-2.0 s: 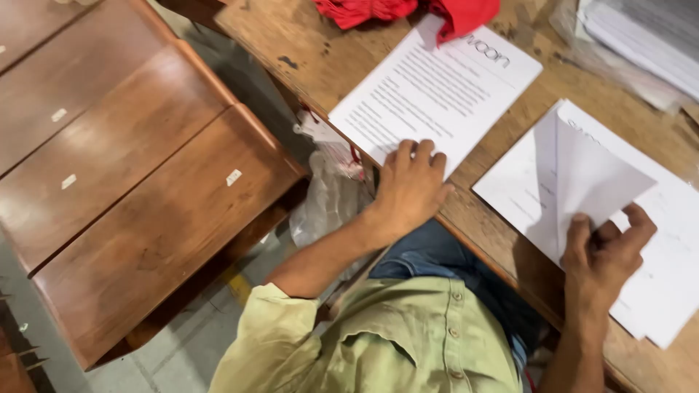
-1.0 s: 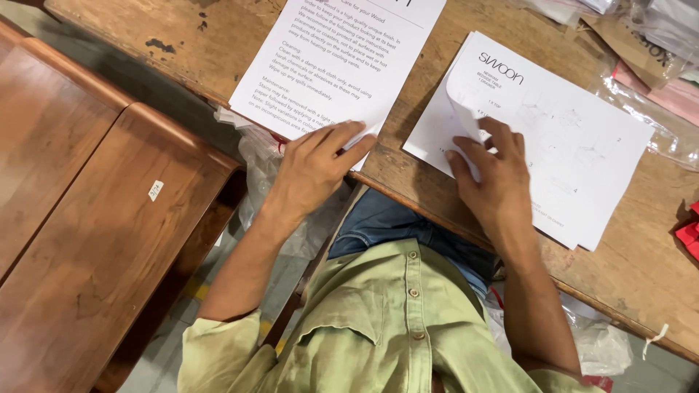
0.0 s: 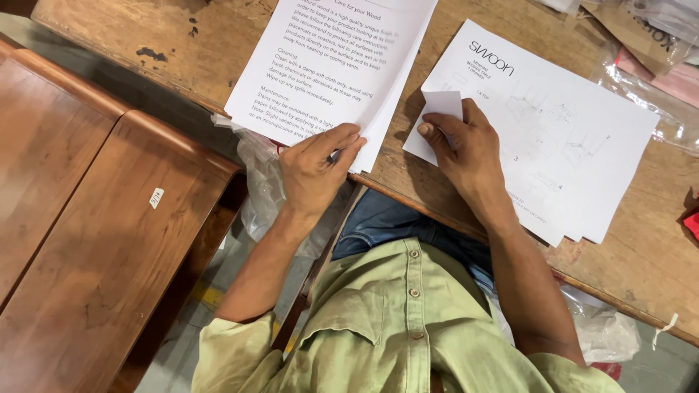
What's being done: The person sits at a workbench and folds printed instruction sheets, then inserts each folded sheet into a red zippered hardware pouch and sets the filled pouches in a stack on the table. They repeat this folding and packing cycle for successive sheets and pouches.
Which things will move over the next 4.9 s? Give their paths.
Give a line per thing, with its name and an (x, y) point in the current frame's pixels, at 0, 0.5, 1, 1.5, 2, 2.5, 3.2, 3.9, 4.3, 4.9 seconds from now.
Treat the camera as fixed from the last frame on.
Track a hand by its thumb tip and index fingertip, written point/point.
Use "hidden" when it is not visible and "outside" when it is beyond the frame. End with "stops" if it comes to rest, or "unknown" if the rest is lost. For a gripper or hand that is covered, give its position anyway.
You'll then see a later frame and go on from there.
white assembly diagram sheet: (541, 133) (560, 139) outside (527, 137) (516, 134) (513, 139) (658, 63) (610, 88) (586, 87) (523, 94)
white wood care text sheet: (333, 60) (314, 63) (518, 128) (439, 174) (447, 171) (430, 185) hidden hidden hidden hidden
left hand: (360, 139)/(355, 126) (329, 135)/(334, 132) (458, 211)/(471, 205) (428, 193)/(442, 196) (442, 163)/(416, 120) (422, 139)/(410, 97) (483, 57)/(482, 60) (496, 78)/(470, 41) (474, 71)/(474, 47) (463, 71)/(481, 65)
right hand: (419, 126)/(426, 117) (495, 129)/(484, 100) (638, 148)/(639, 132) (467, 179)/(460, 114) (456, 181)/(482, 120) (468, 191)/(457, 161) outside (636, 141)/(669, 112) outside (581, 143)/(619, 102)

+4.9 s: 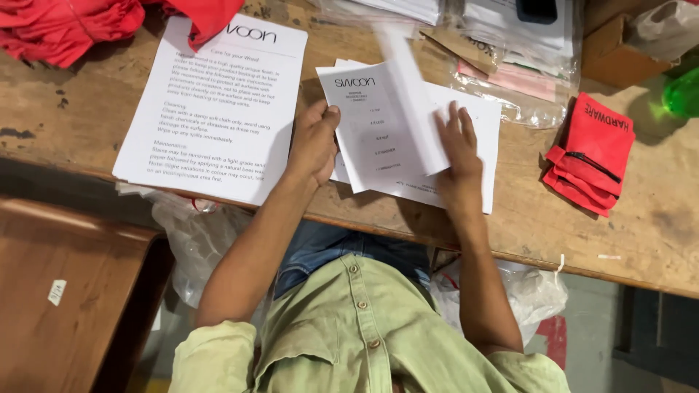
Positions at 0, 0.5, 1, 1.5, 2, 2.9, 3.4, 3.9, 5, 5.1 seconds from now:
white assembly diagram sheet: (388, 115) (368, 114) (364, 117) (380, 129) (376, 124) (424, 91) (397, 114) (396, 120) (389, 117) (389, 114)
left hand: (336, 104)/(350, 98) (334, 104)/(351, 104) (331, 105)/(346, 107) (347, 119)/(357, 90) (346, 120)/(352, 92) (427, 192)/(424, 144) (395, 192)/(397, 169) (396, 190)/(398, 162) (426, 164)/(404, 159) (425, 162)/(406, 156)
right hand: (442, 144)/(454, 108) (410, 169)/(376, 137) (382, 185)/(383, 128) (371, 111)/(394, 73) (397, 134)/(409, 111) (448, 120)/(437, 118) (443, 145)/(416, 124) (430, 154)/(405, 131) (463, 180)/(441, 149) (460, 181)/(438, 144)

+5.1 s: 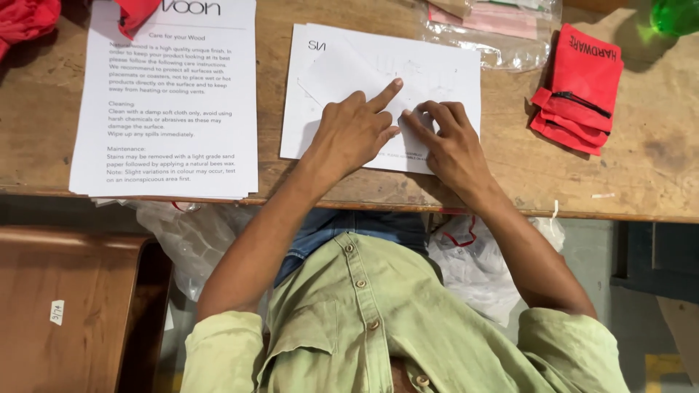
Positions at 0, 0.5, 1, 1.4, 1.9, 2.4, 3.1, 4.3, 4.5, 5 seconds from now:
white assembly diagram sheet: (352, 87) (350, 93) (352, 94) (351, 102) (361, 112) (359, 94) (391, 226) (392, 89) (377, 95) (380, 78)
red zippered hardware pouch: (135, 13) (135, 13) (135, 13) (135, 13) (135, 13) (135, 13) (309, 71) (314, 105) (314, 109) (327, 122)
left hand: (395, 134)/(376, 131) (395, 137)/(391, 110) (392, 134)/(393, 107) (365, 97)/(360, 59) (343, 81)/(340, 44) (323, 91)/(321, 85) (356, 203)/(359, 196) (366, 133)/(369, 123) (361, 141)/(370, 135) (370, 159)/(347, 152)
right hand: (433, 149)/(406, 114) (429, 146)/(407, 114) (425, 136)/(404, 104) (409, 127)/(404, 109) (381, 123)/(397, 115) (219, 45)/(212, 28) (383, 103)/(364, 89) (400, 127)/(388, 125) (379, 128)/(370, 135) (389, 106)/(388, 121)

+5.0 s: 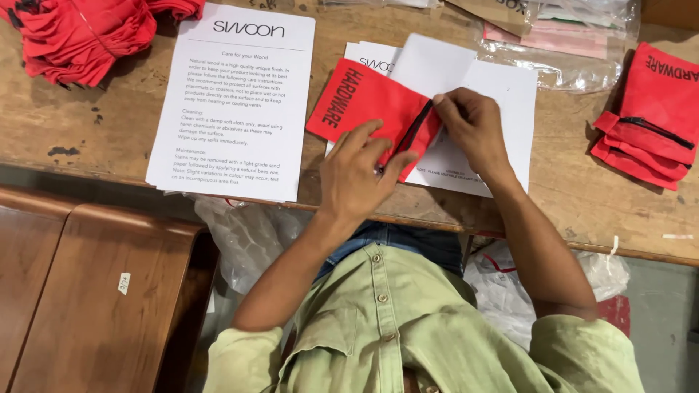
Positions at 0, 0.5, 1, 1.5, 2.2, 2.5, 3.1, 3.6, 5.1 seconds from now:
white assembly diagram sheet: (431, 71) (485, 127) (446, 154) (425, 176) (413, 175) (445, 168) (429, 188) (446, 153) (473, 141)
red zippered hardware pouch: (371, 115) (364, 101) (358, 103) (360, 99) (369, 73) (406, 83) (372, 104) (365, 89) (381, 118)
left hand: (411, 155)/(388, 146) (402, 127)/(400, 122) (403, 131)/(405, 118) (407, 124)/(398, 127) (401, 146)/(410, 129) (396, 156)/(396, 143) (417, 154)/(427, 134) (404, 145)/(417, 116) (443, 178)/(451, 145)
right hand: (437, 101)/(435, 115) (514, 140)/(535, 100) (475, 149)/(474, 125) (437, 167)/(436, 140) (434, 146)/(442, 128) (465, 145)/(486, 132) (448, 162)/(483, 150) (446, 174)/(446, 169) (446, 161)/(453, 151)

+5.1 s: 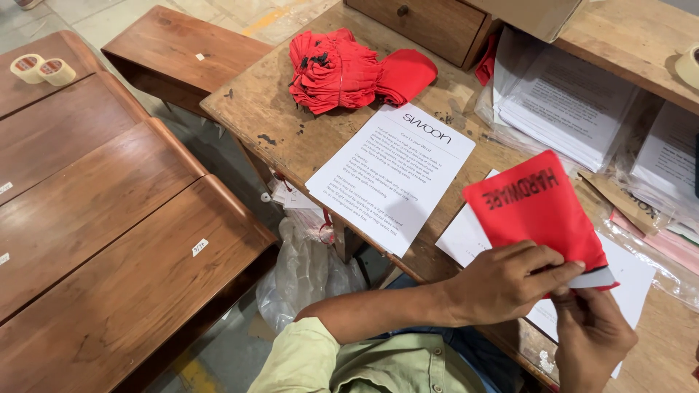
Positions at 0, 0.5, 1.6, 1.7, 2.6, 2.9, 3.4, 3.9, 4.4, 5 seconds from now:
white assembly diagram sheet: (590, 279) (613, 292) hidden hidden hidden hidden hidden hidden hidden hidden
red zippered hardware pouch: (535, 218) (574, 217) (610, 270) (631, 269) outside outside stops
white assembly diagram sheet: (541, 267) (541, 267) (541, 267) (541, 267) (541, 267) (541, 267) (541, 267) (557, 244) (557, 257) (566, 262)
white wood care text sheet: (391, 177) (391, 177) (391, 177) (391, 177) (391, 177) (391, 177) (391, 177) (391, 177) (391, 177) (407, 178)
left hand: (559, 291)/(580, 265) (552, 288)/(593, 279) (573, 291)/(562, 239) (557, 285)/(529, 223) (535, 295)/(535, 249) (516, 278)/(533, 255) (514, 272)/(525, 255) (501, 260)/(518, 253) (470, 243)/(463, 210) (442, 229)/(436, 220)
right hand: (557, 286)/(567, 280) (571, 290)/(580, 287) (626, 307)/(637, 294) (629, 310)/(641, 288) outside outside (545, 311)/(553, 275) (558, 285)/(561, 278) (556, 289)/(562, 286) (566, 292)/(573, 287)

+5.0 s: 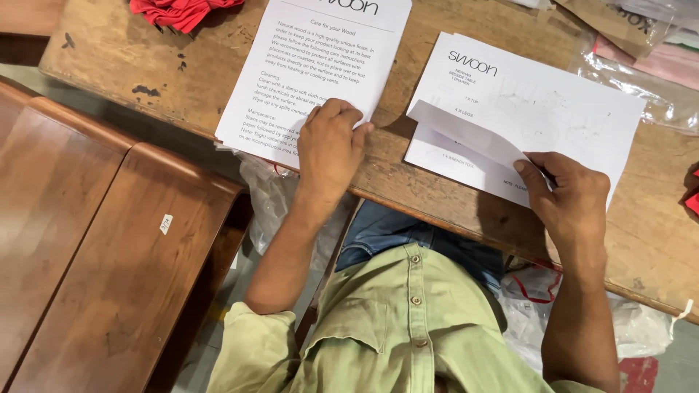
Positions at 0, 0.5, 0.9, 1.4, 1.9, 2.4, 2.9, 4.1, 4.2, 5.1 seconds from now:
white assembly diagram sheet: (524, 122) (576, 73) outside (511, 140) (515, 135) (488, 141) (512, 91) (556, 63) (547, 61) (473, 89)
white wood care text sheet: (315, 74) (317, 68) (426, 90) (476, 196) hidden hidden hidden hidden hidden hidden
left hand: (370, 129)/(361, 120) (324, 106)/(317, 103) (464, 172)/(492, 149) (443, 200)/(449, 194) (454, 170)/(455, 173) (349, 80)/(400, 62) (423, 109)/(385, 33) (433, 43)/(428, 23) (434, 56)/(437, 41) (433, 67)/(451, 63)
right hand: (521, 163)/(530, 154) (587, 143)/(588, 152) outside (529, 202)/(511, 175) (507, 237)/(543, 173) (585, 195)/(578, 180) (695, 144)/(648, 100) (656, 106)/(663, 99) (688, 91)/(692, 91) (512, 150)/(484, 124)

